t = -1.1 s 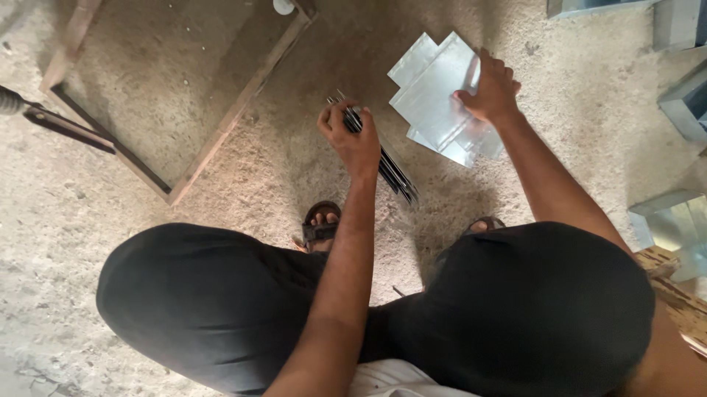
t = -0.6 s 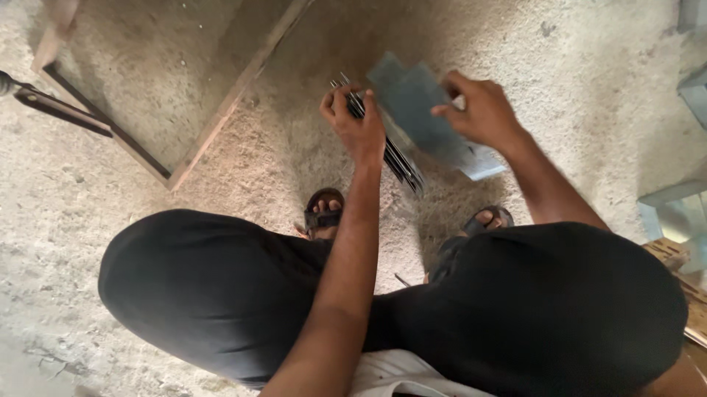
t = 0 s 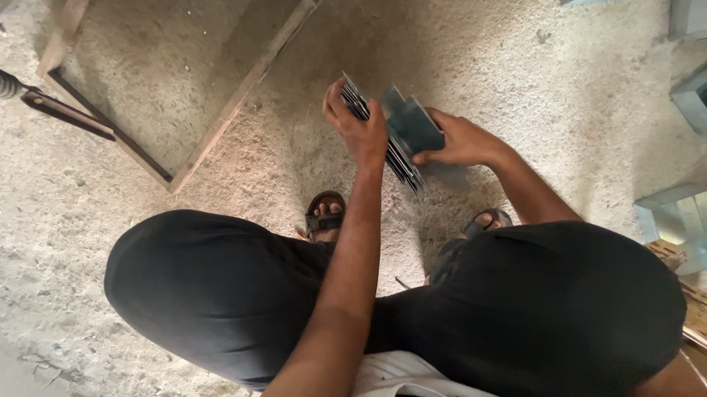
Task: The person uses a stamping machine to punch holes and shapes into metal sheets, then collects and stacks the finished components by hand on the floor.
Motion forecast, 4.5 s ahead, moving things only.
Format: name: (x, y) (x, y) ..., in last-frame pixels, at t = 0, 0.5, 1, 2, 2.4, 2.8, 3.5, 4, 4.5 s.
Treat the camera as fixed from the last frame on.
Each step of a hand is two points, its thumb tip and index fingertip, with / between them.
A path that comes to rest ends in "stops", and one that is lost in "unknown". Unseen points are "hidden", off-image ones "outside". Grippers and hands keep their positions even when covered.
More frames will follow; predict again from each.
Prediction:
stack of notched metal sheets: (382, 137) (386, 136) (381, 140) (424, 93) outside hidden outside outside outside
loose notched metal sheets: (420, 132) (391, 129) hidden hidden hidden hidden hidden hidden hidden
left hand: (370, 104)/(343, 83) (367, 95)/(329, 79) (374, 105)/(328, 101) (384, 101)/(366, 71) outside unknown
right hand: (418, 153)/(423, 119) (393, 110)/(394, 121) (445, 168)/(430, 214) (469, 132)/(459, 155) outside outside outside outside outside

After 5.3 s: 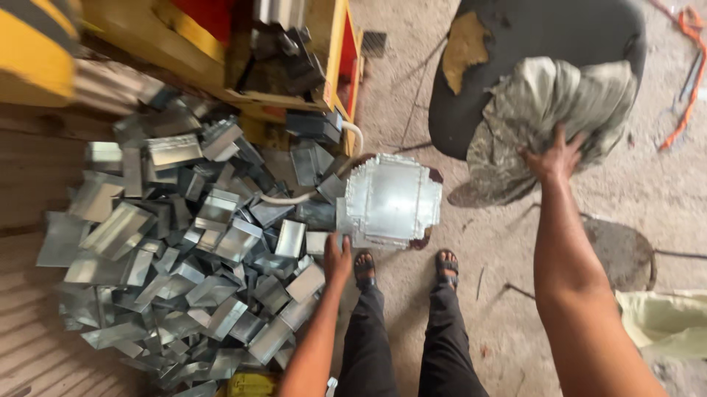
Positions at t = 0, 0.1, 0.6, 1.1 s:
camouflage cloth: (547, 127) (546, 128) (435, 230) (577, 93)
left hand: (349, 233)/(336, 225) (356, 242)/(347, 234) (474, 255)/(455, 222) (484, 298)/(476, 257)
right hand: (526, 145)/(558, 119) (535, 142)/(554, 132) (472, 266)/(485, 238) outside

